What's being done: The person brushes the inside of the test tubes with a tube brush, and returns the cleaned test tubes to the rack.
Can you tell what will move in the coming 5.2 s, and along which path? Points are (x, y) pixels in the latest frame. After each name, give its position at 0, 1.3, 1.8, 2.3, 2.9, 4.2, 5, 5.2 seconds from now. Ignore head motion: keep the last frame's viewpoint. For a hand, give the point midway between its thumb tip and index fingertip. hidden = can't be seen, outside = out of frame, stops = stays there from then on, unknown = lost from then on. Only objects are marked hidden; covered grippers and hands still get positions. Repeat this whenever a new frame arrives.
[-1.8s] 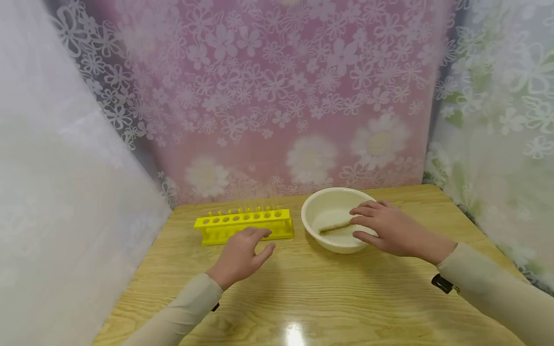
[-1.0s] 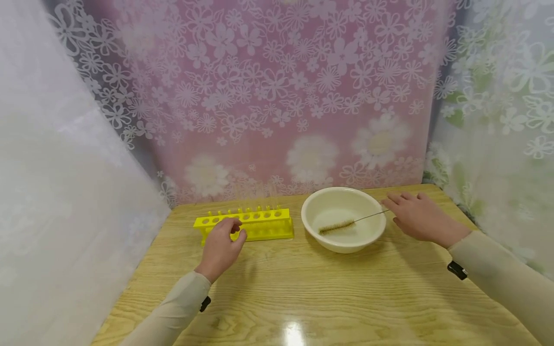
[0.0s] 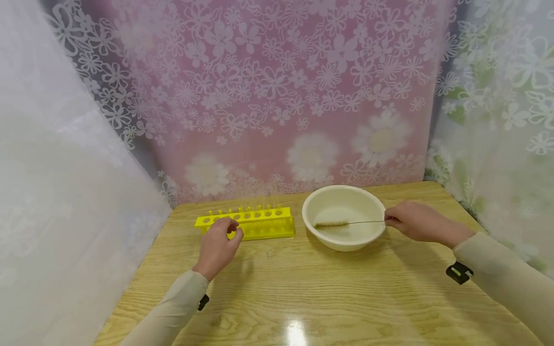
wire-handled tube brush: (351, 223) (353, 214) (354, 209) (356, 206) (358, 205) stops
clear glass test tube: (240, 194) (240, 194) (240, 194) (239, 194) (231, 190) (270, 207) (284, 218) (283, 219)
left hand: (247, 228) (246, 200) (251, 198) (253, 201) (244, 187) (286, 208) (297, 221) (299, 221)
right hand: (390, 226) (397, 220) (400, 217) (401, 214) (404, 213) (408, 208) (412, 205) (412, 206)

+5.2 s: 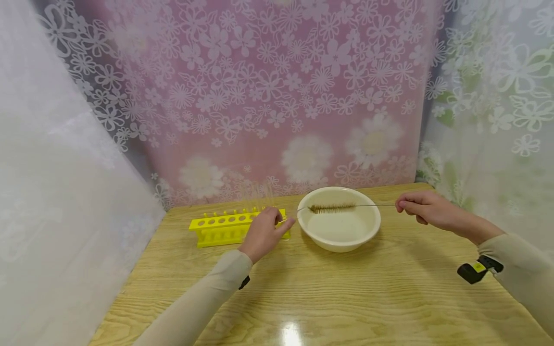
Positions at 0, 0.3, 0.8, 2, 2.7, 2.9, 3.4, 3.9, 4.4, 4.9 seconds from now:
wire-handled tube brush: (355, 206) (355, 207) (354, 206) (295, 228) (295, 225) (296, 226) stops
clear glass test tube: (279, 220) (280, 222) (281, 223) (289, 229) stops
left hand: (294, 222) (295, 224) (298, 224) (313, 229) (306, 229) (308, 229) (307, 231) (304, 230) (306, 231) (308, 232)
right hand: (404, 206) (402, 207) (402, 205) (337, 218) (343, 218) stops

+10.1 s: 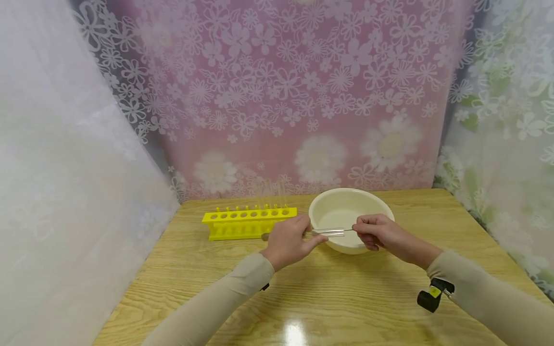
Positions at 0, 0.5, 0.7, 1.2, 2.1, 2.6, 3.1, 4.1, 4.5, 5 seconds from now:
right hand: (364, 231) (355, 225) (356, 227) (360, 232) (360, 234) (362, 229) (357, 232) (358, 234) (358, 234) (363, 234)

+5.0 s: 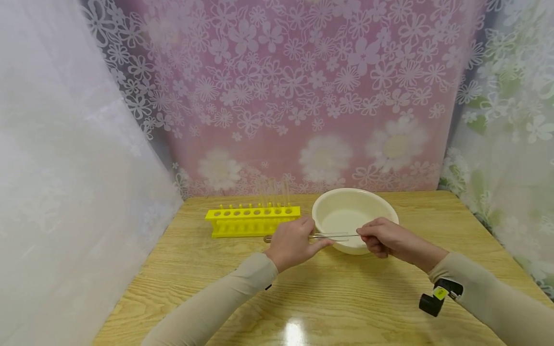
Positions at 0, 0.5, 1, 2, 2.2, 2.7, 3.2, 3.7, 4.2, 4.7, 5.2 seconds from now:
wire-handled tube brush: (313, 236) (308, 235) (306, 239) (326, 237) (339, 234) (360, 230) (366, 228) (344, 230) (311, 234) (309, 237) (325, 232)
clear glass test tube: (306, 237) (302, 237) (301, 239) (302, 238) (297, 238) (294, 236) (294, 236) (296, 235) (303, 236) stops
left hand: (327, 239) (323, 239) (320, 243) (317, 242) (313, 242) (311, 239) (310, 239) (313, 240) (322, 240) (321, 241) (317, 240)
right hand: (367, 235) (360, 235) (362, 246) (381, 245) (392, 241) (416, 232) (422, 228) (397, 229) (363, 235) (361, 240) (377, 234)

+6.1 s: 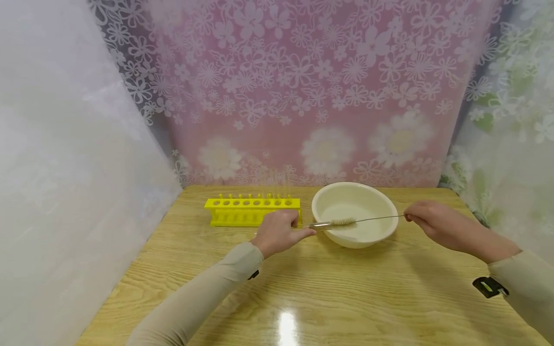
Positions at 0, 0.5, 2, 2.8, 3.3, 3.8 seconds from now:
wire-handled tube brush: (361, 220) (318, 226) (353, 219) (309, 231) (319, 231) (354, 223)
clear glass test tube: (293, 228) (306, 229) (288, 229) (302, 232) (308, 232) (293, 229)
left hand: (309, 232) (325, 233) (303, 232) (319, 237) (325, 237) (307, 234)
right hand: (410, 220) (369, 228) (400, 218) (359, 234) (368, 234) (403, 222)

